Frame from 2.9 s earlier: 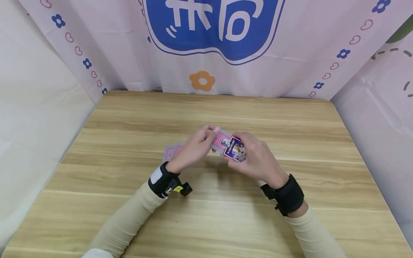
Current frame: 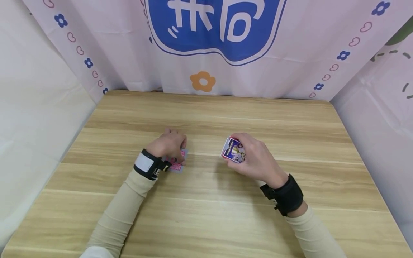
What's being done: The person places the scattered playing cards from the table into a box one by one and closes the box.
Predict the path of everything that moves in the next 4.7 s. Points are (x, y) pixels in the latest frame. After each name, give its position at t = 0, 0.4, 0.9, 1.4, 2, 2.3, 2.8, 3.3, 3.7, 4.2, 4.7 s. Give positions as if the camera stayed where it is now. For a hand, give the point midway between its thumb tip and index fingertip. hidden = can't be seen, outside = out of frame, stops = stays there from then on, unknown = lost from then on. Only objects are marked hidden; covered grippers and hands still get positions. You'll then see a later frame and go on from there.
pink-backed playing card: (179, 160) (186, 158) (208, 142) (214, 138) (221, 142) (225, 141) (227, 141) hidden hidden hidden hidden
pink-backed playing card: (171, 157) (171, 157) (171, 157) (171, 157) (171, 157) (171, 157) (171, 157) (171, 157) (171, 157) (173, 162) (181, 163)
left hand: (178, 156) (189, 157) (210, 136) (211, 130) (220, 136) (213, 132) (224, 141) (222, 140) (175, 146) (174, 156) (180, 157)

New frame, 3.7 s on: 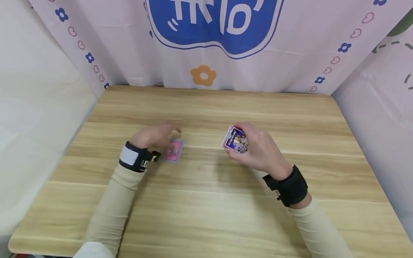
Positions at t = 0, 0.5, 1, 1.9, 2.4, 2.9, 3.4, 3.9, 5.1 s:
purple playing card box: (237, 141) (236, 142) (237, 142) (236, 144) (233, 145) (229, 142) (235, 140) (233, 142) (240, 133)
pink-backed playing card: (173, 151) (173, 151) (181, 151) (211, 130) (212, 126) (209, 128) (216, 130) (221, 135) hidden
left hand: (176, 140) (175, 150) (180, 150) (210, 126) (212, 122) (214, 124) (208, 126) (216, 137) (230, 140)
right hand: (225, 139) (223, 140) (224, 139) (223, 141) (221, 142) (216, 140) (222, 137) (221, 140) (234, 122)

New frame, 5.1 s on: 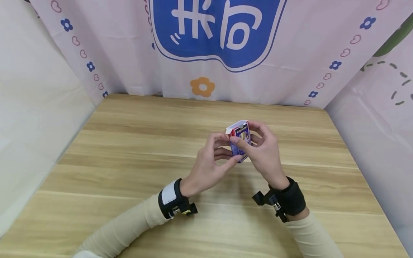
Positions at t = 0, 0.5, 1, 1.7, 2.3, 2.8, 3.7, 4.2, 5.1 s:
purple playing card box: (240, 142) (239, 139) (238, 143) (230, 148) (225, 146) (226, 145) (226, 146) (226, 146) (222, 144)
left hand: (230, 149) (221, 138) (224, 137) (222, 135) (225, 141) (229, 149) (228, 150) (228, 150) (219, 144)
right hand: (234, 131) (240, 129) (236, 130) (234, 131) (232, 131) (233, 133) (235, 134) (235, 133) (220, 144)

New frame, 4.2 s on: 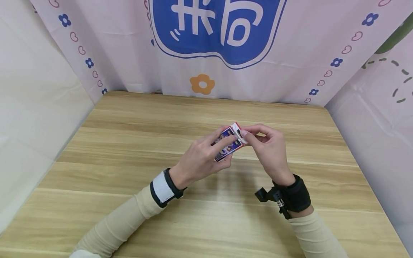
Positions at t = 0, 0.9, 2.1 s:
purple playing card box: (226, 144) (223, 142) (241, 140)
left hand: (228, 147) (219, 142) (207, 133)
right hand: (236, 131) (220, 141) (236, 140)

